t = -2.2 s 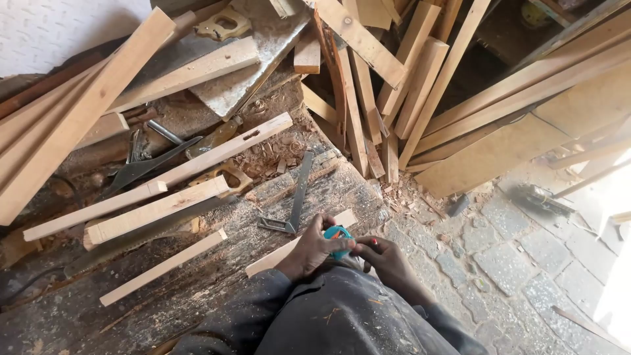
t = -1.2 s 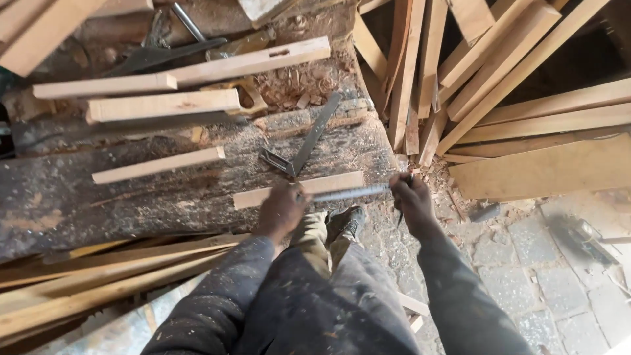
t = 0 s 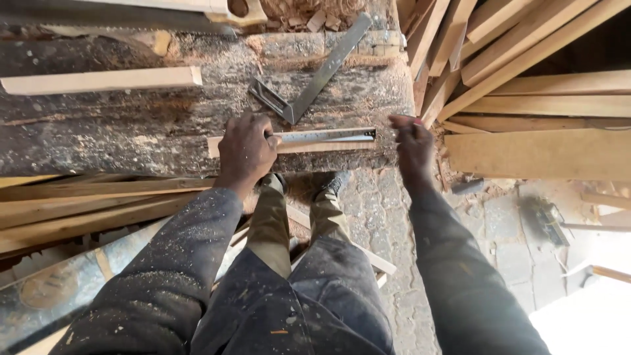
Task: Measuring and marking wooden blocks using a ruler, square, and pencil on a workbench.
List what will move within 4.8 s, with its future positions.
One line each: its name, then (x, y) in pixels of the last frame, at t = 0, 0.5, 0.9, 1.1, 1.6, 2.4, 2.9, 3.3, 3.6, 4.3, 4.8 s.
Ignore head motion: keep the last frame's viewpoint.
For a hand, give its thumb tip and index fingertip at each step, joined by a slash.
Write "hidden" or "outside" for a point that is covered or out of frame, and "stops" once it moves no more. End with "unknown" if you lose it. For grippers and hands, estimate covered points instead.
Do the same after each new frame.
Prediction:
teal tape measure: (269, 136) (271, 136) (270, 137) (270, 137) (269, 137) (270, 140) (174, 149) (184, 147) (186, 147) (192, 148) (191, 147)
black pencil with red end: (415, 126) (424, 139) (409, 153) (405, 152) (401, 149) (368, 158) (357, 166) (350, 163) (343, 158) (238, 156) (238, 154)
left hand: (275, 138)/(267, 136) (276, 138)/(269, 137) (274, 138)/(269, 138) (274, 139)/(268, 138) (275, 140)/(269, 139) (274, 138)/(268, 140) (194, 148)/(183, 139) (198, 143)/(204, 137) (192, 147)/(203, 136) stops
right hand: (402, 119)/(392, 119) (389, 140)/(396, 138) (376, 145)/(372, 139) (374, 146)/(374, 140) (368, 146)/(369, 142) (345, 145)/(350, 124) (333, 152)/(338, 136) (326, 151)/(332, 134) (319, 160)/(329, 134) (211, 155)/(212, 153) (214, 153)/(213, 152)

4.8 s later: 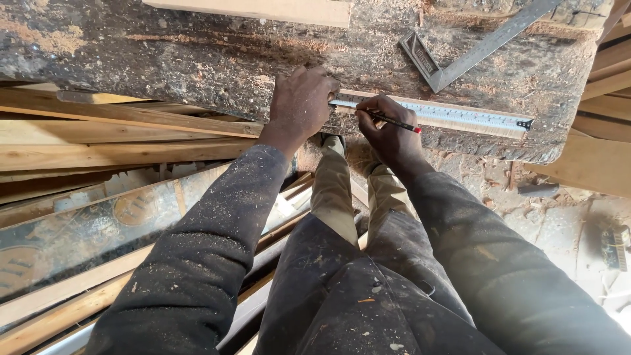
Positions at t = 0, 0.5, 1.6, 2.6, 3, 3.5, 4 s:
teal tape measure: (331, 102) (332, 101) hidden (284, 54) stops
black pencil with red end: (388, 119) (391, 115) (450, 105) (558, 207) (574, 163) (577, 168) (581, 162)
metal try square: (483, 47) (483, 47) (524, 30) (522, 85) (517, 74) (525, 87) (527, 84)
left hand: (320, 100)/(336, 86) (337, 99)/(335, 94) (340, 50)/(326, 28) (483, 154)/(520, 132) (491, 149)/(533, 126) (477, 150)/(516, 134) (474, 152)/(518, 135)
right hand: (362, 113)/(358, 111) (361, 112)/(360, 106) (451, 80)/(454, 70) (548, 180)/(553, 172) (561, 145)/(572, 122) (563, 150)/(563, 128) (567, 145)/(570, 137)

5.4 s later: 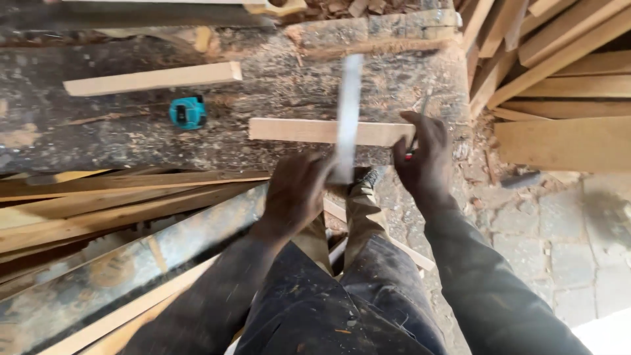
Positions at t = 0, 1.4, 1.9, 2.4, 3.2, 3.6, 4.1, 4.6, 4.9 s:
black pencil with red end: (417, 128) (434, 139) (436, 132) (453, 152) (431, 147) (424, 151) (431, 125) (423, 123) (416, 109)
metal try square: (347, 120) (314, 85) (386, 91) (397, 95) (399, 97) (399, 98) (397, 96) (391, 90) (381, 90)
left hand: (320, 175)/(336, 158) (298, 145)/(303, 129) (365, 159)/(392, 146) (372, 161)/(395, 147) (376, 161)/(402, 147) (377, 162)/(402, 148) (373, 161)/(397, 147) (351, 161)/(387, 148) (348, 161)/(382, 145)
right hand: (407, 141)/(403, 114) (412, 139)/(418, 135) (414, 131)/(420, 128) (444, 147)/(433, 129) (426, 145)/(424, 131) (420, 151)/(418, 140) (424, 120)/(415, 127) (408, 146)/(406, 120) (412, 131)/(406, 115)

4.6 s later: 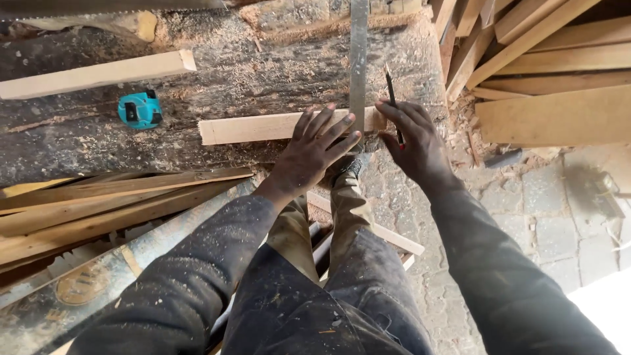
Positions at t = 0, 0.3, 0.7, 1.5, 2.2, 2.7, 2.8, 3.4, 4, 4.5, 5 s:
black pencil with red end: (393, 106) (387, 90) (403, 78) (400, 144) (383, 146) (440, 85) (434, 81) (382, 87) (387, 84) (384, 87) (381, 95)
metal try square: (358, 72) (347, 72) (358, 43) (366, 55) (369, 51) (367, 55) (368, 54) (345, 59) (345, 59) (348, 63) (346, 58)
short pale wooden block: (291, 126) (288, 117) (282, 101) (289, 93) (293, 88) (288, 97) (288, 97) (285, 113) (278, 107) stops
left hand: (322, 152)/(358, 136) (319, 152)/(352, 133) (326, 126)/(359, 111) (339, 117)/(367, 104) (348, 114)/(371, 97) (339, 131)/(366, 105) (336, 130)/(366, 102) (347, 123)/(357, 108) (334, 128)/(349, 111) (329, 127)/(350, 113) (325, 127)/(350, 115)
right hand: (380, 131)/(375, 104) (384, 115)/(376, 98) (378, 104)/(384, 81) (397, 172)/(406, 142) (381, 174)/(385, 146) (426, 80)/(413, 81) (425, 76)/(417, 78) (371, 110)/(373, 96) (372, 95)/(372, 85) (369, 98)/(370, 89) (390, 115)/(382, 101)

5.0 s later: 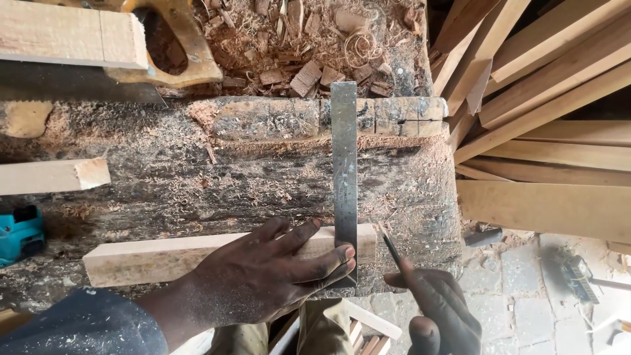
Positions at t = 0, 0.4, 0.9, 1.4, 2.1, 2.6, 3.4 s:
black pencil with red end: (402, 266) (388, 291) (447, 247) (391, 228) (403, 215) (431, 233) (395, 301)
metal try square: (345, 183) (345, 185) (348, 188) (340, 191) (345, 158) (347, 155) (345, 160)
short pale wooden block: (229, 255) (231, 255) (234, 259) (232, 259) (228, 244) stops
left hand: (309, 285)/(348, 274) (310, 279)/(349, 266) (318, 284)/(350, 270) (316, 303)/(340, 277) (323, 271)/(348, 250) (327, 270)/(351, 246) (318, 266)/(352, 247)
right hand: (425, 325)/(399, 266) (387, 309)/(379, 283) (438, 247)/(423, 226) (380, 259)/(379, 238) (380, 238)/(383, 212) (445, 275)/(424, 220) (407, 281)/(389, 257)

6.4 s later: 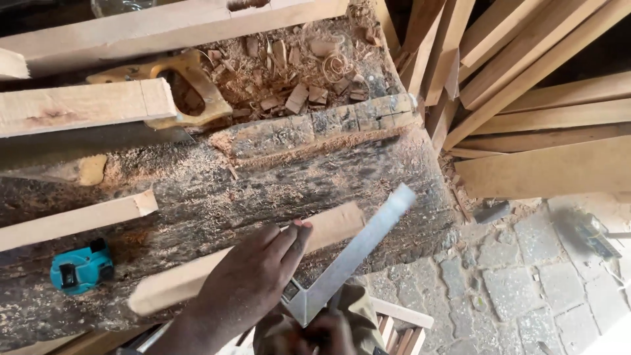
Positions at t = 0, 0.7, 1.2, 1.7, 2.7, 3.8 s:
black pencil with red end: hidden (402, 191) (384, 219) (386, 220) (389, 275) (396, 222)
metal try square: (353, 255) (291, 178) (324, 198) (336, 194) (332, 196) (330, 192)
short pale wooden block: (245, 259) (256, 254) (251, 266) stops
left hand: (280, 256)/(308, 225) (316, 281)/(305, 239) (337, 284)/(339, 265) (331, 292)/(348, 259) (339, 296)/(341, 261) (338, 292)/(342, 254)
right hand: (311, 329)/(324, 329) (359, 238)/(365, 196) (355, 259)/(364, 228) (360, 264)/(369, 231) (405, 305)/(393, 274) (375, 259)/(369, 234)

